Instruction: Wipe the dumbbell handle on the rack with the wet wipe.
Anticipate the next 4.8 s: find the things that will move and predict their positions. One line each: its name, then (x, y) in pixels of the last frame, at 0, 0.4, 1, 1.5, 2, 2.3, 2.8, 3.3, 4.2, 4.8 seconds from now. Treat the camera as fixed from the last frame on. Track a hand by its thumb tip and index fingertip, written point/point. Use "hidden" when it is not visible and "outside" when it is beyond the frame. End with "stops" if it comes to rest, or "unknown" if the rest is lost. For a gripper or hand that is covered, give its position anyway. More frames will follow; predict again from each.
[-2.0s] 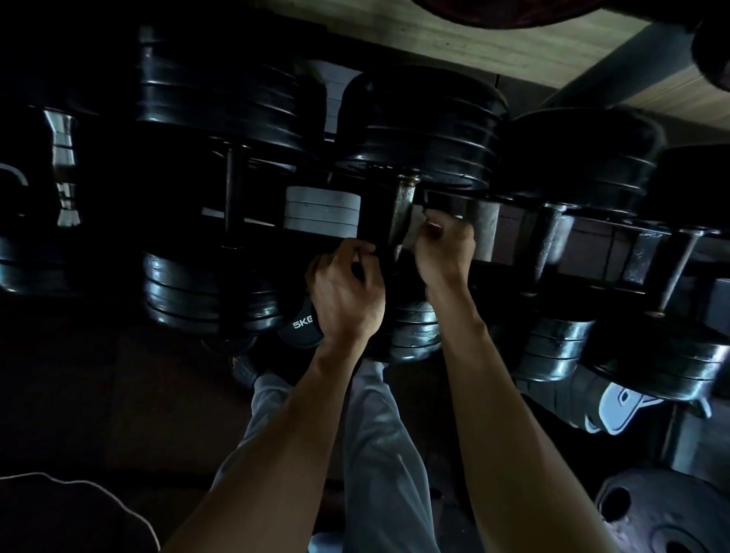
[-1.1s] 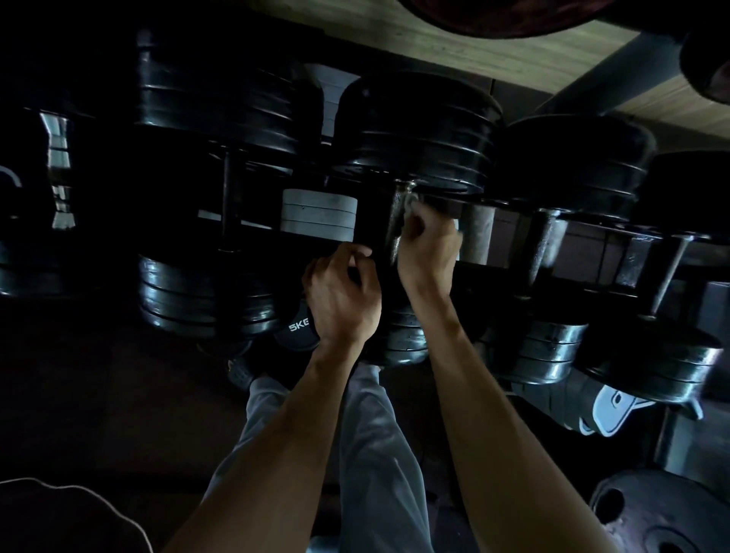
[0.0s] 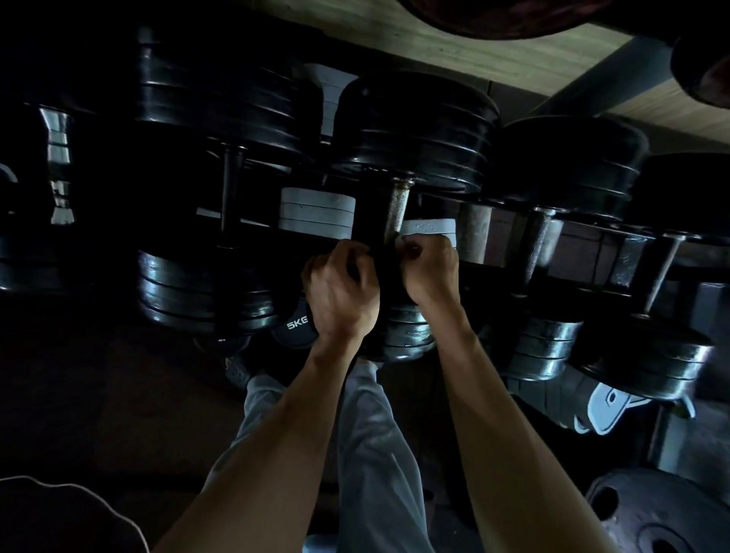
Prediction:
small white wet wipe: (399, 243) (399, 255) (399, 259) (368, 200) (392, 194) (395, 185) (390, 192) (390, 193) (392, 218) (385, 236)
left hand: (360, 256)/(372, 262) (358, 254)/(372, 258) (383, 262)/(380, 228) (369, 192)/(365, 209) (386, 199)/(403, 206) (381, 191)/(393, 207) (389, 197)/(399, 210) (387, 191)/(404, 211) (391, 216)/(392, 238) (388, 229)/(382, 233)
right hand: (404, 242)/(398, 265) (400, 252)/(398, 271) (406, 260)/(398, 258) (438, 273)/(422, 261) (436, 278)/(418, 270) (438, 279)/(417, 272) stops

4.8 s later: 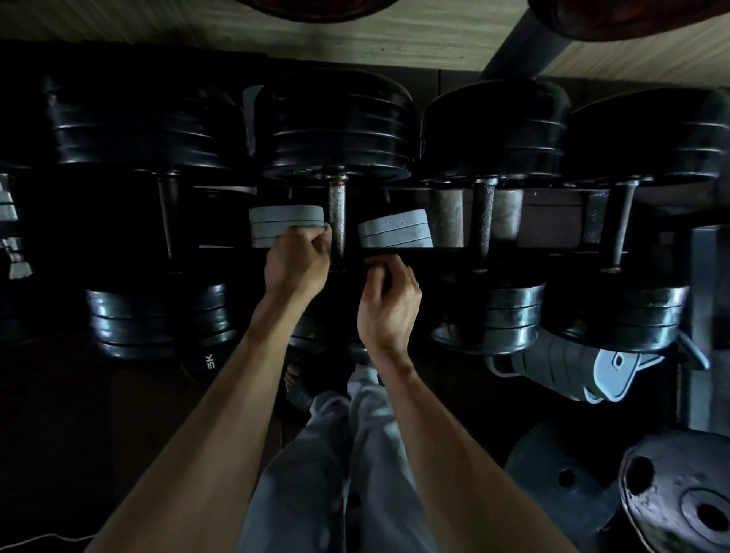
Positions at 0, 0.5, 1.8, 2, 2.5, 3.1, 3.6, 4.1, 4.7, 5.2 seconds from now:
small white wet wipe: (326, 234) (323, 246) (357, 253) (417, 266) (510, 246) (500, 240) (498, 241) hidden hidden hidden
left hand: (324, 226)/(324, 232) (322, 244)/(330, 260) (360, 243)/(355, 241) (416, 252)/(417, 248) (460, 238)/(455, 242) (455, 241)/(461, 247) (455, 242)/(458, 249) (456, 245)/(463, 248) stops
right hand: (382, 269)/(364, 267) (381, 270)/(365, 269) (379, 269)/(376, 239) (428, 267)/(420, 250) (521, 246)/(509, 244) (513, 248)/(499, 245) (504, 256)/(483, 250) (491, 246)/(478, 237) (494, 245)/(485, 235) (507, 235)/(485, 229)

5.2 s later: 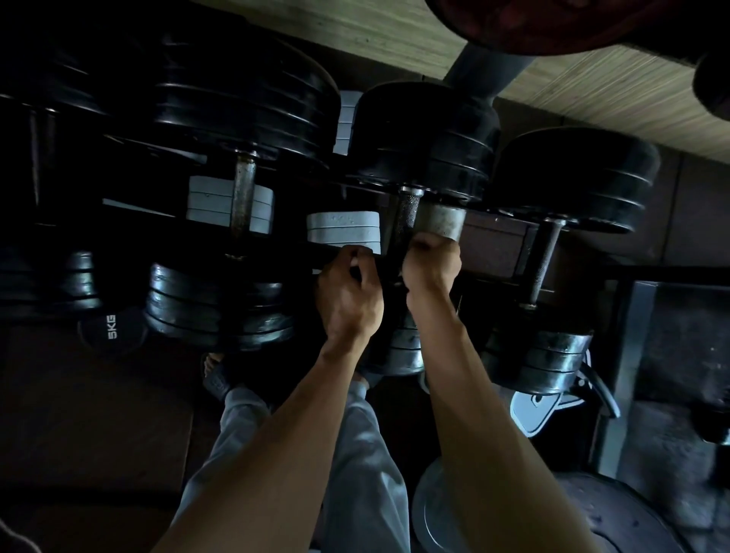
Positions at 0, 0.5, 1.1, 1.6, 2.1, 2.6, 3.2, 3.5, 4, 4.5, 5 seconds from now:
small white wet wipe: hidden hidden (415, 228) (419, 215) (417, 221) (418, 221) (418, 203) (415, 220) (415, 265) (392, 196) (396, 208)
left hand: (359, 253)/(374, 259) (359, 252)/(371, 260) (361, 252)/(374, 255) (360, 248)/(373, 259) (360, 250)/(373, 259) (361, 250)/(373, 257) (361, 253)/(376, 255) (360, 252)/(377, 255) (406, 267)/(404, 258) (393, 203)/(391, 207) (396, 201)/(392, 226)
right hand: (423, 250)/(404, 240) (424, 248)/(405, 246) (424, 239)/(409, 227) (422, 234)/(402, 234) (424, 208)/(418, 200) (425, 211)/(417, 202) (420, 222)/(405, 221) (417, 230)/(404, 234) (432, 262)/(426, 251) (448, 290)/(425, 283) (449, 292)/(427, 288)

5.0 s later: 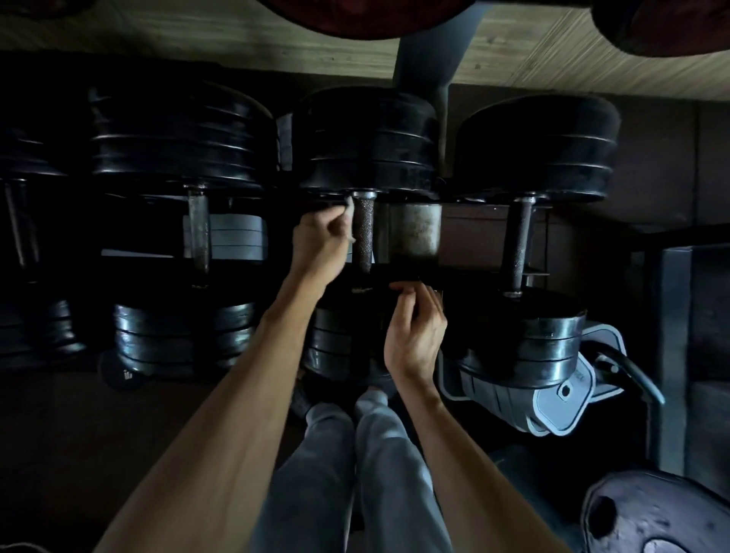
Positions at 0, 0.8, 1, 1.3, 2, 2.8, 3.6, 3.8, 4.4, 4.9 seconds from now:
small white wet wipe: (349, 214) (353, 211) (351, 212) (350, 222) (347, 240) (345, 261) (390, 277) (444, 297) (536, 262) (532, 266)
left hand: (346, 208)/(350, 233) (344, 217)/(356, 221) (347, 214)/(356, 233) (343, 224)/(354, 243) (345, 236)/(353, 249) (340, 268)/(344, 270) (386, 289)/(383, 281) (441, 292)/(442, 285) (497, 270)/(499, 269) (495, 270)/(497, 267)
right hand: (413, 291)/(392, 291) (412, 292)/(390, 293) (412, 291)/(391, 293) (412, 291)/(391, 296) (411, 292)/(391, 297) (412, 291)/(392, 298) (404, 301)/(413, 254) (450, 310)/(451, 287) (542, 257)/(545, 262) (536, 270)/(526, 281)

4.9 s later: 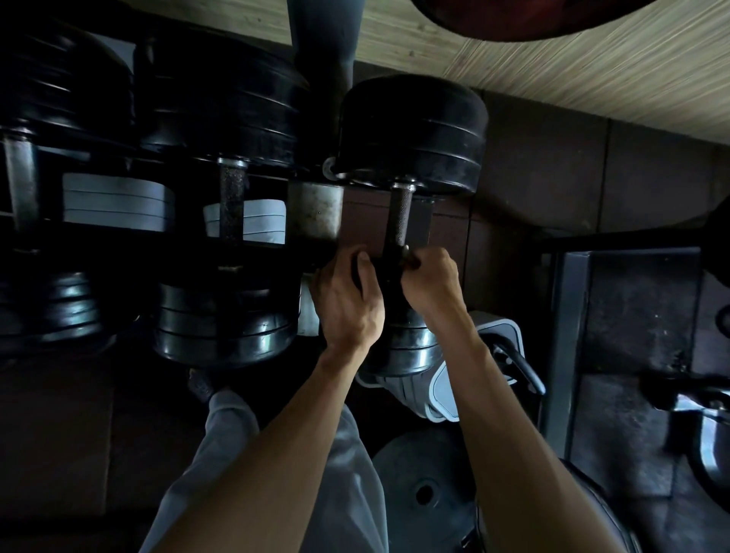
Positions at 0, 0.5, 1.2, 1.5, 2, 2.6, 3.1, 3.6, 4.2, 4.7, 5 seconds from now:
small white wet wipe: (407, 254) (410, 245) (406, 245) (409, 233) (411, 223) (416, 207) (418, 204) (416, 196) (411, 245) (387, 197) (380, 199)
left hand: (359, 254)/(369, 253) (361, 256)/(371, 254) (360, 257)/(369, 251) (359, 257)/(370, 256) (361, 254)/(367, 248) (362, 258)/(371, 251) (361, 260)/(371, 252) (361, 258)/(371, 251) (403, 251)/(398, 242) (390, 197)/(385, 196) (386, 192)/(384, 209)
right hand: (410, 259)/(402, 269) (411, 246)/(396, 255) (409, 245)/(394, 257) (413, 233)/(396, 243) (416, 233)/(401, 247) (417, 208)/(405, 224) (419, 212)/(401, 221) (418, 201)/(401, 211) (429, 245)/(420, 235) (435, 263)/(421, 264) (433, 264)/(420, 267)

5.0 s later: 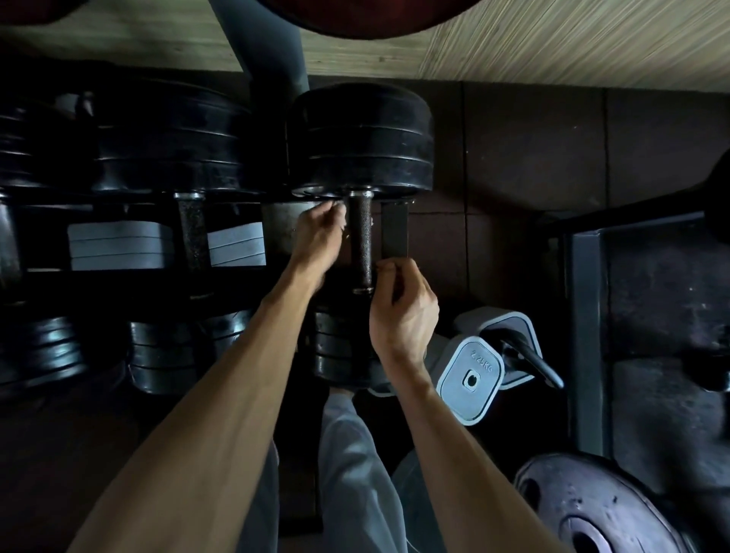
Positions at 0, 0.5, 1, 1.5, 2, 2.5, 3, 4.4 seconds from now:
small white wet wipe: (340, 210) (351, 208) (353, 208) (350, 217) (347, 239) (345, 250) (345, 262) (354, 265)
left hand: (344, 202)/(347, 219) (353, 208)/(356, 219) (355, 208)/(357, 223) (345, 211)/(345, 211) (342, 234)/(346, 257) (344, 239)/(346, 256) (344, 255)/(339, 282) (354, 260)/(354, 271)
right hand: (395, 268)/(383, 273) (396, 271)/(385, 277) (401, 274)/(388, 275) (407, 285)/(393, 280) (408, 290)/(389, 290) (407, 292)/(388, 294) stops

